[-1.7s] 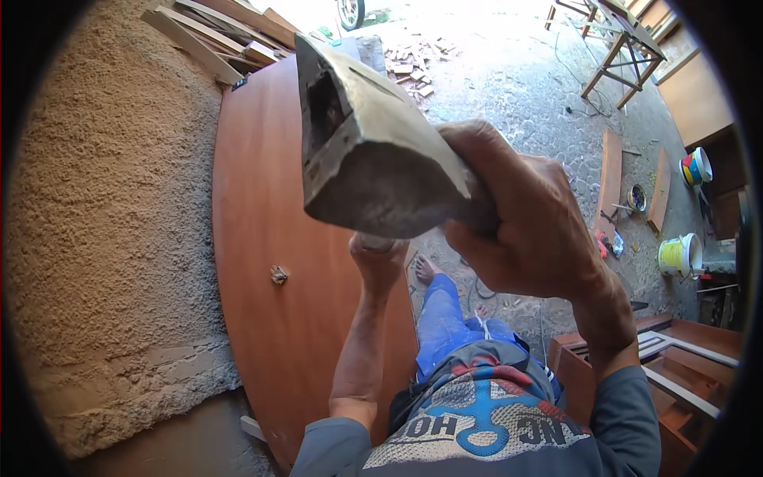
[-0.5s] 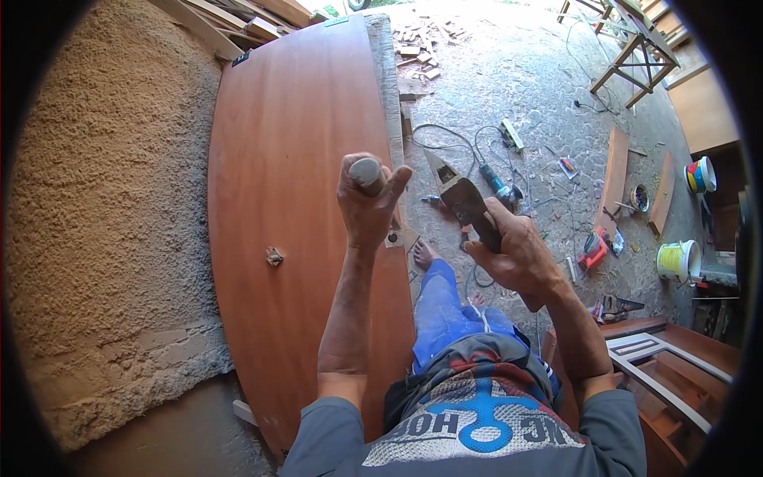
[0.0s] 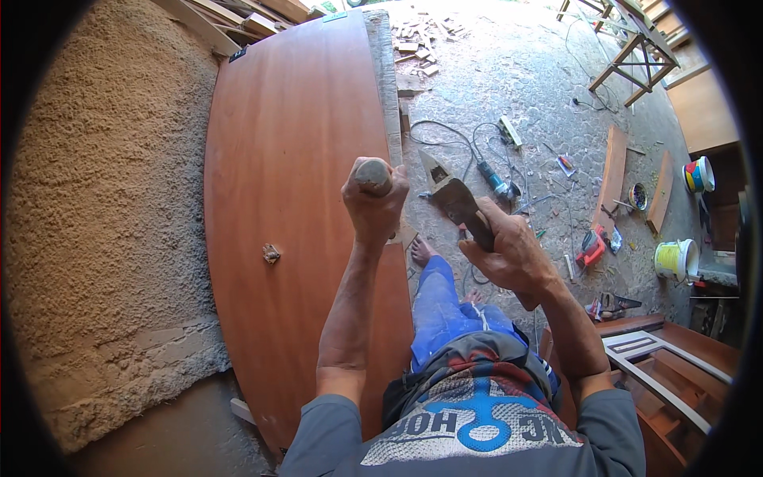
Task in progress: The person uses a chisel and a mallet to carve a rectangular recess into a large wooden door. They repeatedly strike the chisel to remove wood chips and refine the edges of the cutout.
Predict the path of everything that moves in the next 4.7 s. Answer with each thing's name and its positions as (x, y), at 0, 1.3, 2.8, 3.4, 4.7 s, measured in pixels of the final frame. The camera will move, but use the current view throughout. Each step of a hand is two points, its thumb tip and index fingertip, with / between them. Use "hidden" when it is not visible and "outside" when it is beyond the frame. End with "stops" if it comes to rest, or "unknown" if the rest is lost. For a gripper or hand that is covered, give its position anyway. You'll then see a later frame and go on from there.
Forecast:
steel hatchet with wooden handle: (466, 213) (441, 191) (477, 107) (449, 205) (395, 218)
wood chisel with wooden handle: (376, 182) (369, 185) (369, 186) (334, 199) hidden
left hand: (398, 168)/(389, 173) (394, 174)/(381, 181) (392, 179)/(380, 181) (345, 175)/(331, 176) (381, 207)/(371, 202)
right hand: (468, 245)/(466, 212) (454, 212)/(454, 181) (439, 162)/(443, 124) (448, 233)/(445, 198) (431, 230)/(424, 216)

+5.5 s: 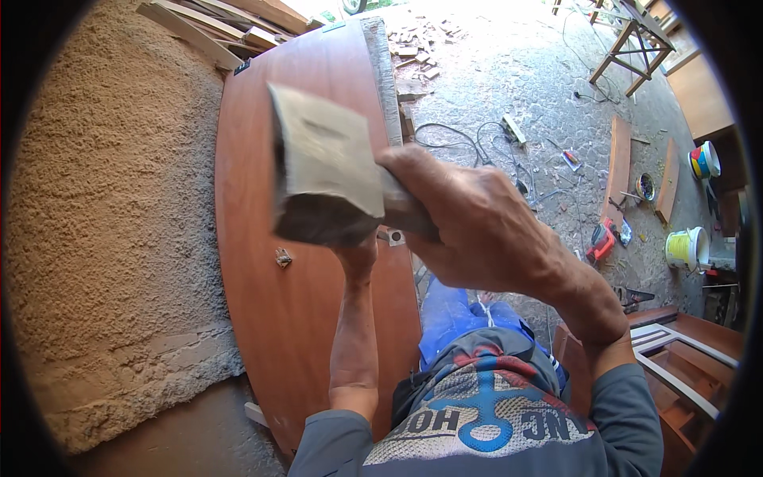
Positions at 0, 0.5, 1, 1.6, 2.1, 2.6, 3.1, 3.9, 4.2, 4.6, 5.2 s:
steel hatchet with wooden handle: (370, 191) (409, 218) (425, 227) (401, 216) (423, 224) (520, 287) (537, 330) (544, 306) (551, 298) (556, 301) (551, 307)
wood chisel with wooden handle: hidden (339, 214) (346, 225) (345, 230) (360, 261) (364, 262) (375, 267) hidden hidden hidden hidden
left hand: (374, 208)/(365, 205) (371, 203)/(361, 209) (368, 201)/(363, 211) (378, 207)/(371, 211) (381, 231)/(374, 234) (377, 254)/(370, 226) (390, 272)/(393, 255) (378, 251)/(358, 238) (381, 248)/(368, 244) (382, 247)/(364, 245) (418, 233)/(399, 233)
right hand: (404, 219)/(406, 192) (435, 241)/(431, 220) (444, 251)/(433, 220) (430, 236)/(426, 212) (447, 248)/(447, 227) (520, 302)/(528, 291) (533, 328)/(536, 332) (536, 319)/(543, 312) (542, 315)/(551, 300) (543, 317)/(554, 303) (531, 329)/(533, 325)

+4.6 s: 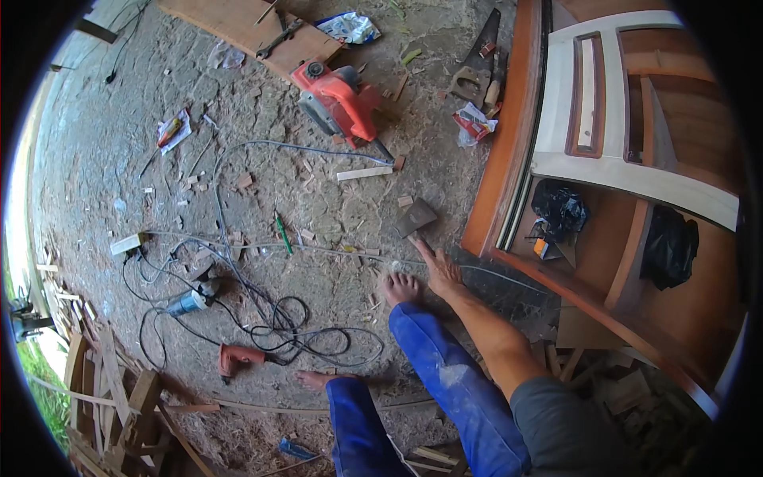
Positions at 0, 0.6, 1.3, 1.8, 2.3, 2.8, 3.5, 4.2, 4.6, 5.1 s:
left hand: outside outside (252, 407)/(240, 405) (255, 405)/(242, 403) (274, 469)/(263, 467) outside outside outside outside outside
right hand: (435, 275)/(420, 242) (444, 304)/(440, 289) (544, 279)/(546, 259) (611, 222)/(617, 207) (636, 175)/(640, 165) (640, 150)/(646, 149) (631, 177)/(632, 162) (635, 172)/(634, 171) (632, 193)/(630, 190) (615, 151)/(609, 150)

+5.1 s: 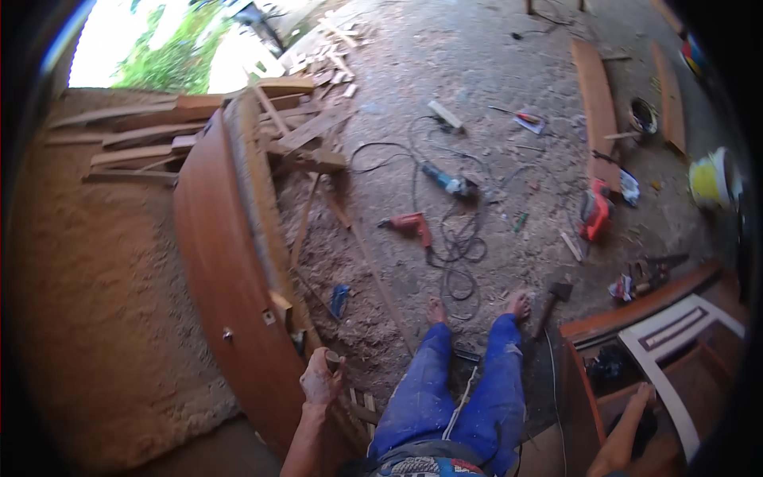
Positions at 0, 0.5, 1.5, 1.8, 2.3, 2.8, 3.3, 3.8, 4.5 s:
left hand: (342, 368)/(327, 360) (259, 353)/(252, 349) (489, 345)/(497, 333) (526, 369)/(536, 357) (534, 379)/(528, 376) (496, 252)/(494, 253) (500, 248)/(495, 251) (671, 337)/(662, 327) (623, 250)/(615, 259)
right hand: (650, 374)/(648, 374) (501, 322)/(502, 317) (588, 359)/(590, 346) (537, 367)/(549, 357) (533, 378)/(548, 366) (556, 350)/(565, 347) (590, 317)/(589, 316) (617, 323)/(614, 320) (644, 312)/(638, 310)

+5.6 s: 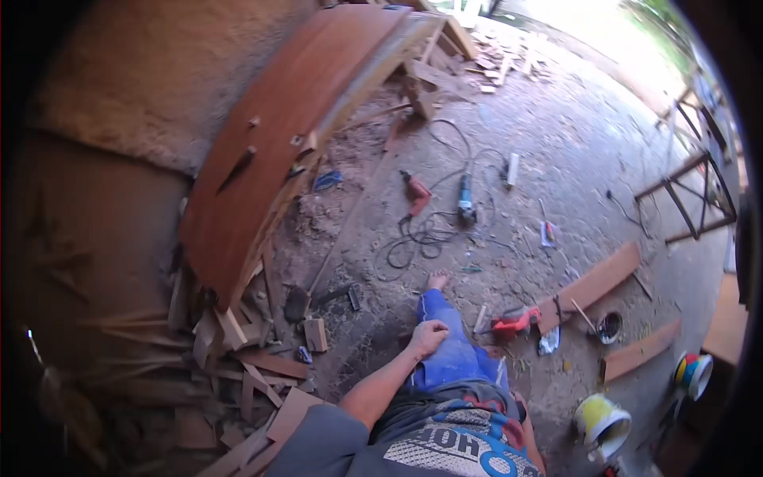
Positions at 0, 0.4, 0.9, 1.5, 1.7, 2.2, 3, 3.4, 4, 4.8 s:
small hammer with green handle: (294, 173) (294, 173) (294, 173) (299, 179) (294, 205) (343, 197) (324, 137) (303, 129) (302, 133) (293, 126)
left hand: (443, 335)/(442, 332) (398, 344)/(400, 342) (273, 214)/(273, 212) (265, 189)/(266, 187) (263, 190)/(262, 188) (307, 141)/(306, 142) stops
right hand: (507, 391)/(505, 389) (514, 374)/(516, 369) (383, 230)/(389, 231) (307, 183)/(309, 188) (319, 230)/(319, 230) (361, 226)/(366, 226) (344, 157)/(346, 145) (329, 150)/(319, 130) (330, 153)/(317, 133) (321, 143)/(308, 125)

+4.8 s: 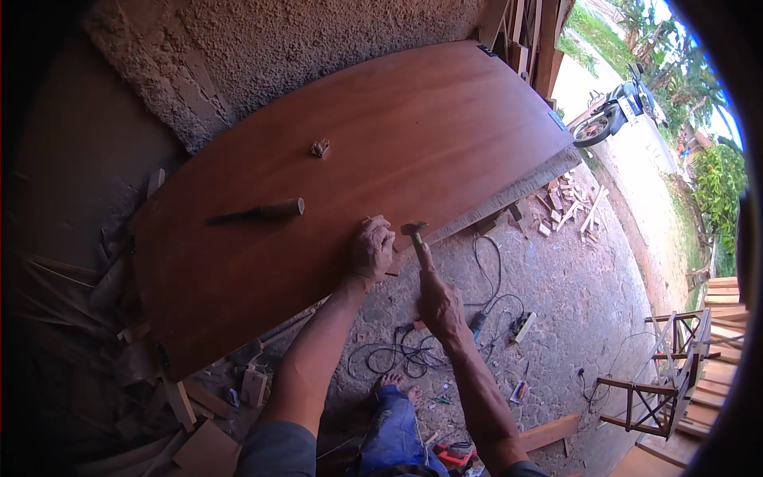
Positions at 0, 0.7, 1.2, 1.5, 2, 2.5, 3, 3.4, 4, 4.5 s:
small hammer with green handle: (422, 252) (419, 252) (423, 249) (419, 256) (415, 257) (438, 315) (403, 385) (377, 383) (368, 335) (366, 358)
left hand: (392, 234)/(389, 235) (394, 234)/(392, 235) (393, 233)/(391, 235) (393, 235)/(391, 237) (392, 237)/(390, 238) (366, 224)/(375, 213) (373, 274)/(382, 234) (364, 275)/(380, 224) (385, 270)/(392, 219) (363, 249)/(386, 207)
right hand: (429, 283)/(430, 244) (424, 284)/(423, 243) (425, 282)/(424, 240) (425, 288)/(424, 246) (427, 287)/(423, 247) (434, 314)/(431, 315) (405, 382)/(401, 383) (388, 384)/(385, 388) (374, 390)/(374, 394) (353, 430)/(355, 434)

